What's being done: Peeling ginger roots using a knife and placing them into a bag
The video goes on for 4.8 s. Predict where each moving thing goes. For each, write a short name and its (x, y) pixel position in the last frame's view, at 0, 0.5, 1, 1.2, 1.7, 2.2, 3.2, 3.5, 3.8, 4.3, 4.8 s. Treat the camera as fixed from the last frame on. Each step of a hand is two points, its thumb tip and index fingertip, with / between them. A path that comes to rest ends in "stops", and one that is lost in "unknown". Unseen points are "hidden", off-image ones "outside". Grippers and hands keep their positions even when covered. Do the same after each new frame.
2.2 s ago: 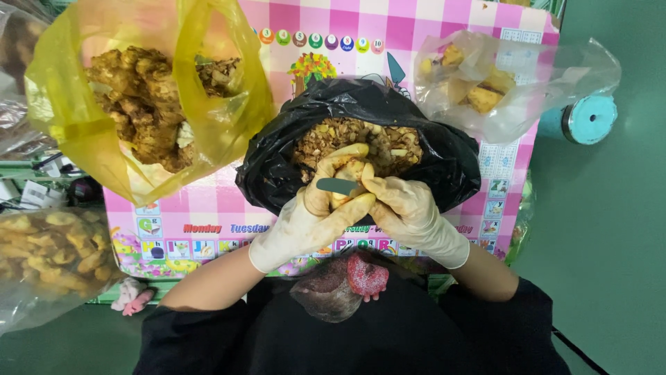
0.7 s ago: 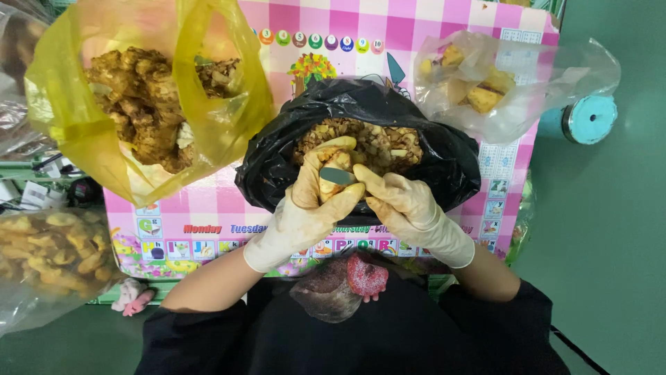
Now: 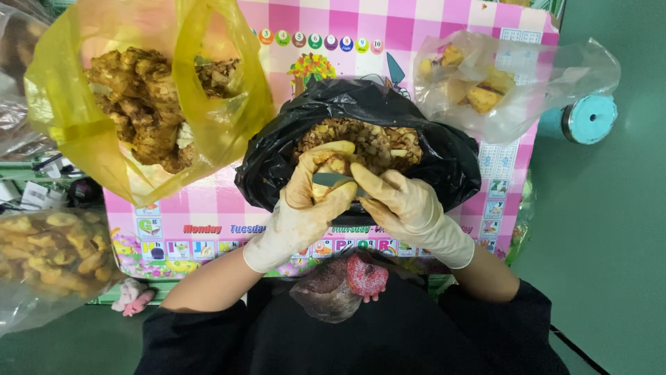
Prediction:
small knife with orange handle: (348, 184) (355, 183) (358, 180) (359, 181) (361, 180) (360, 185) stops
left hand: (353, 188)/(344, 150) (343, 181)/(327, 143) (330, 177)/(329, 143) (316, 171)/(326, 142) (313, 169)/(327, 145) (323, 164)/(333, 146) (328, 168)/(332, 148) (328, 168)/(331, 153) (328, 158)/(336, 151) (308, 162)/(331, 150) (327, 170)/(339, 147)
right hand: (367, 199)/(362, 181) (362, 196)/(365, 154) (368, 197)/(363, 151) (367, 195)/(362, 149) (371, 197)/(364, 151) (371, 200)/(362, 154) (369, 199)/(357, 158) (369, 200)/(358, 160) stops

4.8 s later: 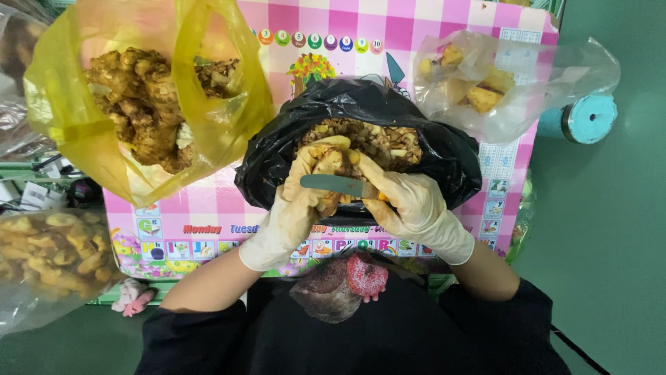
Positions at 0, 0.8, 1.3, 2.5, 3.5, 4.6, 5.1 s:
small knife with orange handle: (356, 186) (366, 183) (375, 183) (364, 191) (370, 173) (352, 201) (357, 203)
partly peeled ginger root: (329, 179) (352, 194) (360, 196) (337, 170) (334, 172) (337, 178) (338, 176)
left hand: (327, 169)/(339, 146) (372, 222)/(370, 146) (365, 232)/(357, 187) (351, 193)/(352, 173) (319, 169)/(335, 174) (337, 180)/(337, 182) (334, 185)/(338, 175)
right hand: (370, 200)/(359, 162) (377, 202)/(381, 162) (382, 203)/(385, 163) (375, 204)/(369, 169) (383, 197)/(382, 144) (364, 208)/(352, 181) (370, 211)/(361, 174)

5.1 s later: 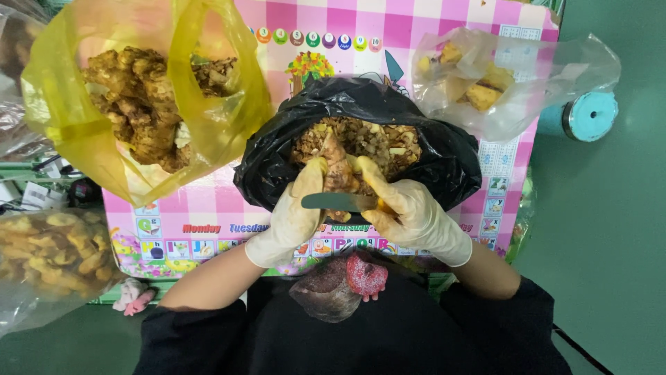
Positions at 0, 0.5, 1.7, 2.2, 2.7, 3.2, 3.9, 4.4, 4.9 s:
small knife with orange handle: (356, 202) (357, 190) (357, 196) (356, 199) (373, 172) (364, 177) (361, 174) (360, 164) (382, 163)
left hand: (333, 184)/(338, 173) (324, 189)/(327, 162) (326, 186)/(335, 171) (308, 166)/(319, 162) (326, 184)/(327, 147) (364, 202)/(364, 168) (357, 196)/(350, 155) (361, 195)/(351, 159) (356, 191)/(333, 135)
right hand: (369, 210)/(360, 173) (371, 205)/(362, 172) (374, 205)/(358, 177) (373, 207)/(358, 178) (382, 192)/(376, 147) (376, 202)/(370, 156) (372, 192)/(368, 154) (376, 186)/(370, 151) (388, 177)/(383, 150)

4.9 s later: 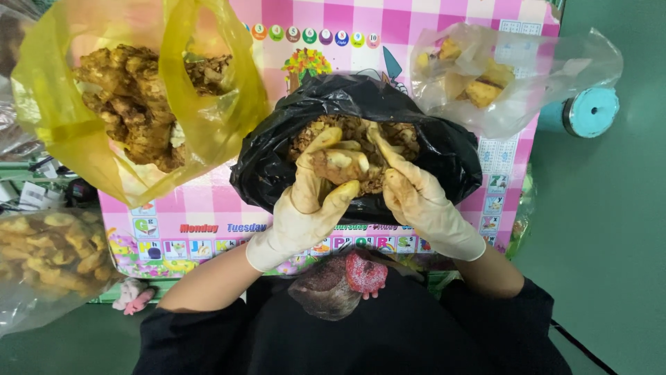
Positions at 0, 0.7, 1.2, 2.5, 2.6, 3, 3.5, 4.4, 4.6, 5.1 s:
small knife with orange handle: (381, 162) (373, 201) (365, 220) (358, 195) (366, 188) (368, 168) (359, 196) (352, 200) (356, 191) (354, 187)
partly peeled ginger root: (340, 166) (354, 179) (358, 182) (349, 189) (350, 195) (353, 180) (351, 175) (345, 176) stops
left hand: (354, 191)/(330, 135) (333, 184)/(354, 134) (346, 204)/(368, 144) (338, 179)/(357, 160) (324, 183)/(358, 175) (335, 171)/(359, 133) (343, 171)/(357, 119) (337, 185)/(342, 144) (332, 182)/(343, 139) (328, 182)/(341, 138)
right hand: (387, 177)/(381, 149) (391, 216)/(380, 164) (381, 226)/(369, 179) (366, 198)/(359, 164) (371, 198)/(363, 162) (384, 193)/(380, 159) (374, 204)/(364, 168) (361, 200)/(357, 161) (364, 199)/(364, 153) (359, 189)/(358, 153)

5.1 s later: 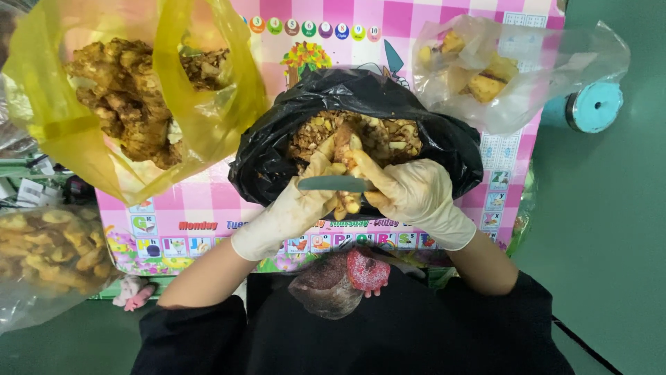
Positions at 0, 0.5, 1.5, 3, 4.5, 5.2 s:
small knife with orange handle: (356, 184) (359, 190) (360, 198) (375, 167) (370, 162) (367, 156)
left hand: (330, 179)/(343, 135) (335, 168)/(352, 144) (342, 167)/(353, 148) (321, 160)/(348, 128) (336, 156)/(343, 141) (337, 163)/(338, 138)
right hand: (361, 186)/(361, 150) (364, 186)/(364, 151) (374, 204)/(360, 159) (394, 175)/(374, 158) (396, 169)/(375, 159) (391, 182)/(376, 167)

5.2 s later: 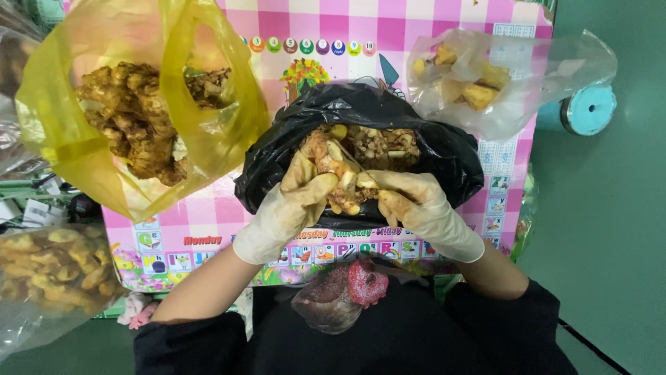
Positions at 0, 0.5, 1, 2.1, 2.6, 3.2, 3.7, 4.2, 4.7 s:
small knife with orange handle: (360, 168) (355, 172) (375, 162) (344, 230) (342, 213) (340, 235) (341, 228) (340, 221) (338, 214)
partly peeled ginger root: (335, 172) (334, 172) (335, 175) (332, 187) (330, 191) (330, 195) (332, 194) (334, 188) (335, 183)
left hand: (331, 176)/(331, 152) (329, 174)/(333, 150) (333, 179)/(343, 155) (335, 192)/(354, 174) (329, 187)/(341, 181) (340, 215)/(347, 183) (348, 203)/(351, 173) (331, 197)/(340, 163) (324, 175)/(346, 169)
right hand: (384, 192)/(370, 178) (375, 197)/(373, 173) (384, 189)/(374, 156) (365, 237)/(349, 190) (359, 219)/(339, 189) (360, 240)/(338, 204) (362, 234)/(341, 198) (356, 224)/(337, 196) (357, 224)/(342, 198)

